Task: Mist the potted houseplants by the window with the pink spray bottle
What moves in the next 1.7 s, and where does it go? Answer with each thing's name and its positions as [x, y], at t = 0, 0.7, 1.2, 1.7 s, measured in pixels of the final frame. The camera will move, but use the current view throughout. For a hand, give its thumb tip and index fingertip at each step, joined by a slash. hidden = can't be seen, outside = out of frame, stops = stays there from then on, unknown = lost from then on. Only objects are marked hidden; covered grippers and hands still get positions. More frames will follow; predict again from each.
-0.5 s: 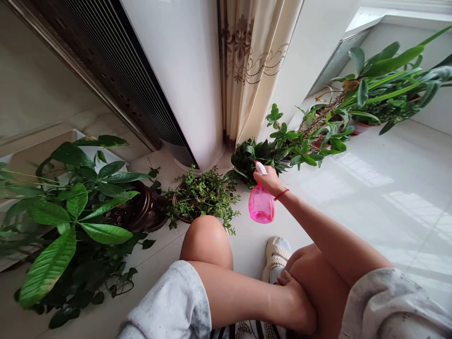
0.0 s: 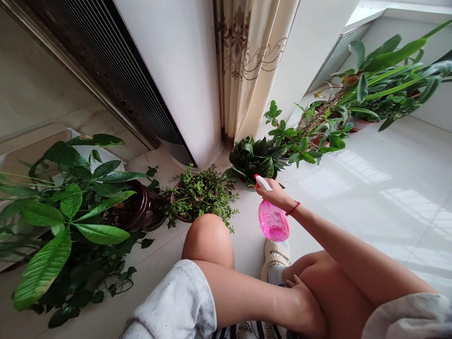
pink spray bottle: [273, 216] [306, 216] [329, 216] [325, 215]
left hand: [315, 328]/[307, 321] outside outside outside
right hand: [259, 191]/[260, 191] [292, 192]/[292, 191] [304, 193]/[307, 190] [299, 192]/[304, 190]

